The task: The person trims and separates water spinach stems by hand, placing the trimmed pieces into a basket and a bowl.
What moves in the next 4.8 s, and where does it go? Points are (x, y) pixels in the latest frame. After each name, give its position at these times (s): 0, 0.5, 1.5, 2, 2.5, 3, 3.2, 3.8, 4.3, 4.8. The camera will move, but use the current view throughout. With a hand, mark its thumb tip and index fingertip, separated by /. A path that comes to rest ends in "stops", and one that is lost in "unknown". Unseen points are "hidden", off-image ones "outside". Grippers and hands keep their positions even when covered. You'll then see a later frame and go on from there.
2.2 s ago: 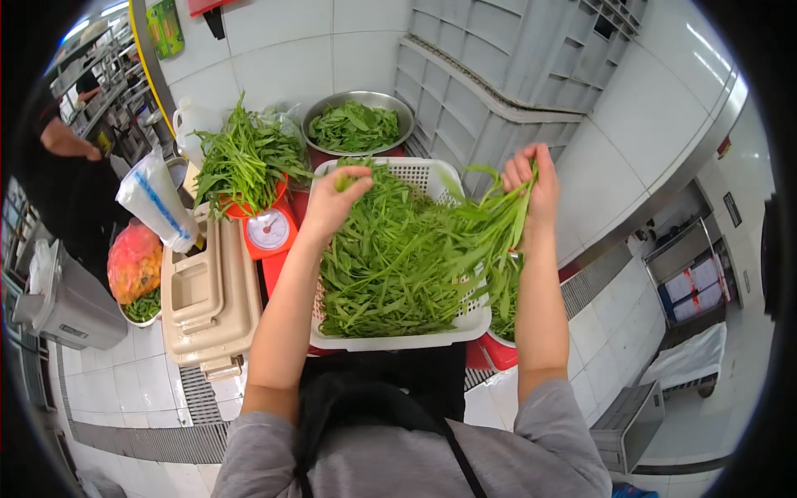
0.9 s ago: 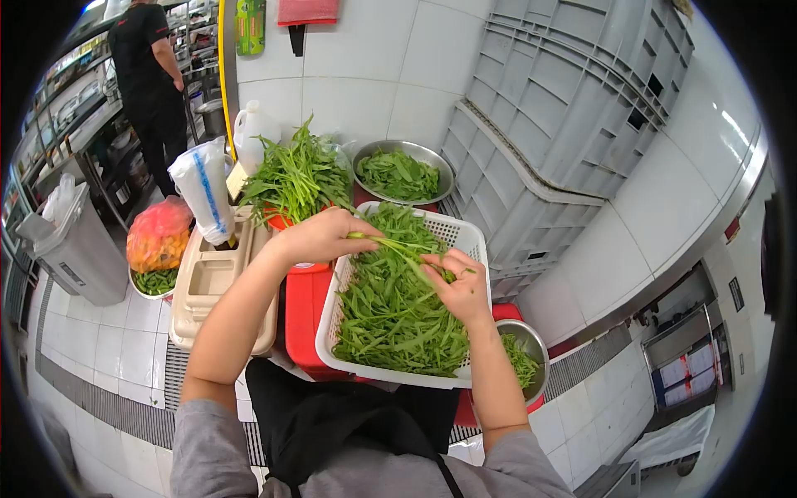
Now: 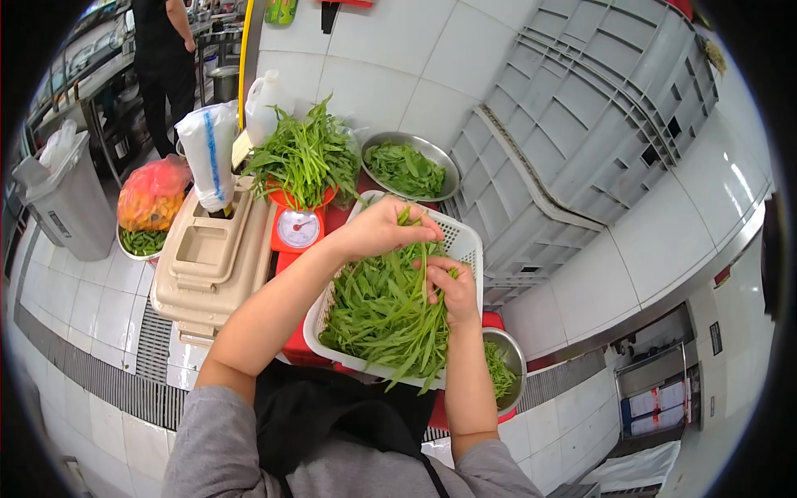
large bunch of water spinach: (426, 321) (466, 308) (502, 347) (446, 327) (469, 336) (448, 355) (440, 344) (436, 344) (475, 336) (490, 349)
handful of short stem ends: (405, 218) (352, 217) (401, 276) (406, 249) (372, 253) (384, 285) (393, 292) (419, 247) (371, 248) (402, 275)
left hand: (435, 236)/(438, 239) (359, 195)/(364, 204) (416, 291)/(406, 288) (429, 267)/(413, 252) (385, 251)/(382, 257) (393, 296)/(378, 292) (404, 301)/(395, 296) (438, 261)/(430, 252) (389, 254)/(383, 262) (409, 288)/(409, 284)
right hand: (427, 270)/(418, 267) (513, 258)/(510, 259) (532, 285)/(534, 284) (431, 271)/(432, 274) (513, 280)/(503, 284) (446, 303)/(445, 302) (436, 290)/(432, 289) (427, 286)/(426, 289) (522, 294)/(514, 295) (520, 297)/(519, 296)

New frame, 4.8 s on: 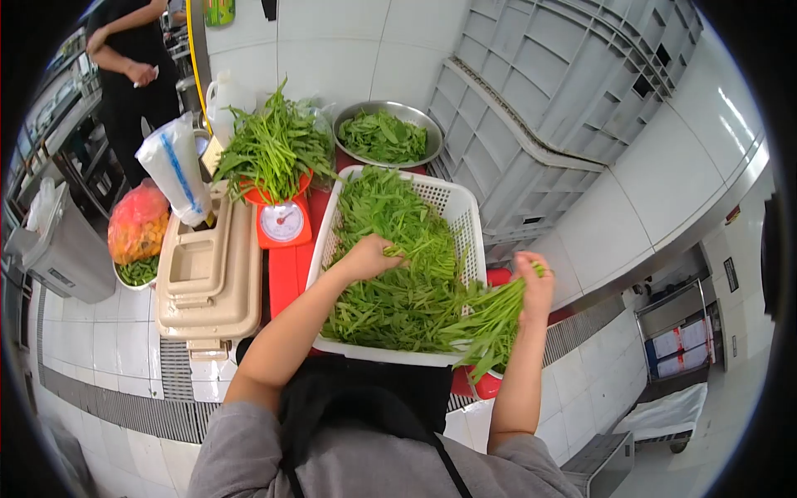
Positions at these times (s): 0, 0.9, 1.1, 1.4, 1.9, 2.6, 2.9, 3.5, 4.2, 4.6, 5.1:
large bunch of water spinach: (496, 319) (445, 320) (440, 326) (448, 332) (597, 340) (566, 367) (534, 324) (402, 265) (376, 293) (338, 230) (271, 140)
handful of short stem ends: (391, 251) (373, 240) (393, 256) (381, 276) (503, 248) hidden hidden hidden hidden hidden hidden
left hand: (400, 265)/(400, 259) (394, 255)/(389, 249) (409, 272)/(402, 265) (392, 293)/(388, 286) (513, 261)/(508, 262) (594, 326)/(591, 319) (546, 295)/(543, 291) (415, 278)/(407, 265) (388, 294)/(381, 271) (301, 267)/(282, 217) (203, 316)/(201, 313)
right hand: (520, 258)/(520, 257) (413, 280)/(417, 276) (411, 281)/(415, 276) (414, 305)/(420, 299) (640, 313)/(638, 312) (600, 339)/(601, 338) (573, 273)/(569, 272) (420, 188)/(411, 188) (402, 252)/(393, 220) (371, 250)/(357, 225) (275, 145)/(291, 138)

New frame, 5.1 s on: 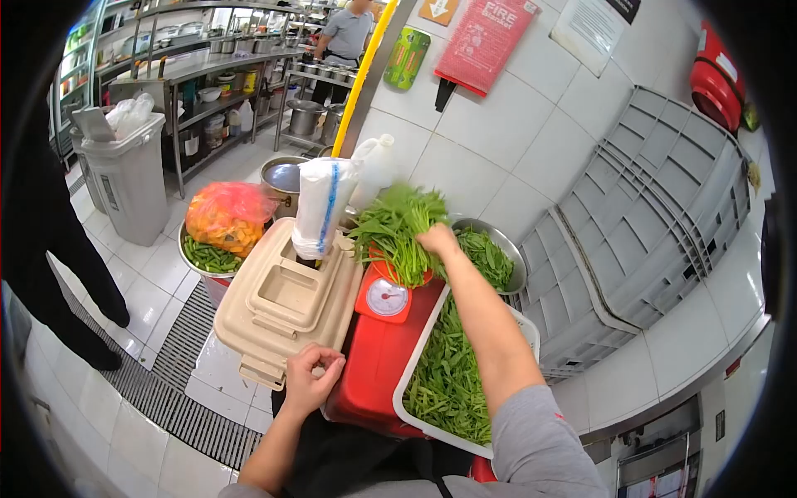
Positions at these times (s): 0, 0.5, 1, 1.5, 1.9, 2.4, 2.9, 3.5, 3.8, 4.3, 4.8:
small bunch of water spinach: hidden hidden hidden hidden hidden hidden hidden (518, 399) (540, 392) (555, 419) (541, 447)
left hand: (339, 361)/(337, 357) (327, 369)/(324, 368) (350, 378)/(349, 374) (490, 437)/(516, 407) (527, 433)/(537, 424) (489, 399)/(488, 395) (515, 413)/(508, 414) (518, 398)/(518, 398) (553, 381)/(552, 376) (520, 340)/(520, 338) (505, 405)/(502, 401)
right hand: (418, 233)/(429, 232) (411, 233)/(435, 234) (443, 225)/(458, 218) (486, 367)/(480, 380) (593, 421)/(586, 423) (551, 433)/(564, 426) (539, 419)/(538, 414) (516, 394)/(520, 386) (542, 383)/(544, 379) (576, 410)/(576, 408) (573, 424)/(566, 425)

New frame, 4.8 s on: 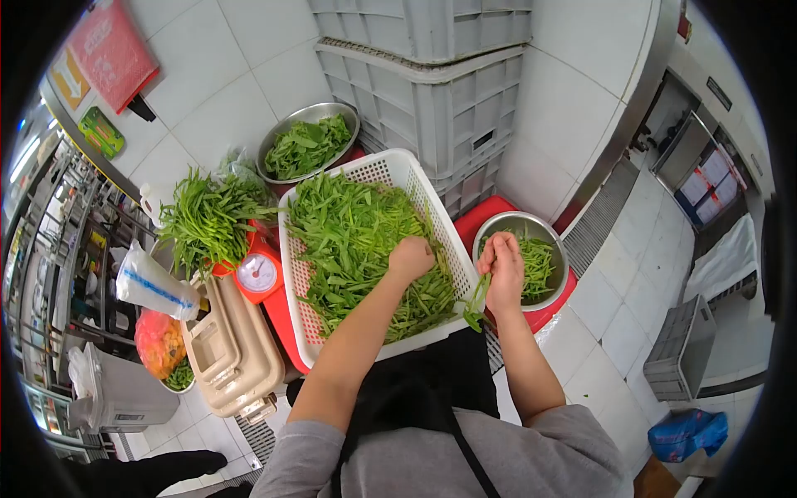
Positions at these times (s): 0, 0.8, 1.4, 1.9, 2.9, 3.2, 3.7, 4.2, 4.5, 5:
small bunch of water spinach: (477, 299) (412, 262) (506, 281) (513, 286) (546, 297) (535, 301) (508, 295) (478, 307) (429, 283) (399, 276)
left hand: (430, 256)/(426, 253) (369, 210)/(366, 206) (427, 263)/(425, 262) (423, 244)/(424, 249) (389, 306)/(386, 274) (349, 264)/(346, 226) (357, 216)/(352, 216) (370, 193)/(367, 188) (315, 166)/(320, 161) (331, 221)/(334, 213)
right hand: (500, 236)/(492, 245) (387, 224)/(388, 219) (527, 215)/(518, 221) (538, 229)/(530, 233) (579, 252)/(570, 253) (567, 250)/(559, 253) (530, 232)/(517, 237) (486, 231)/(468, 242) (398, 231)/(397, 226) (350, 232)/(351, 234)

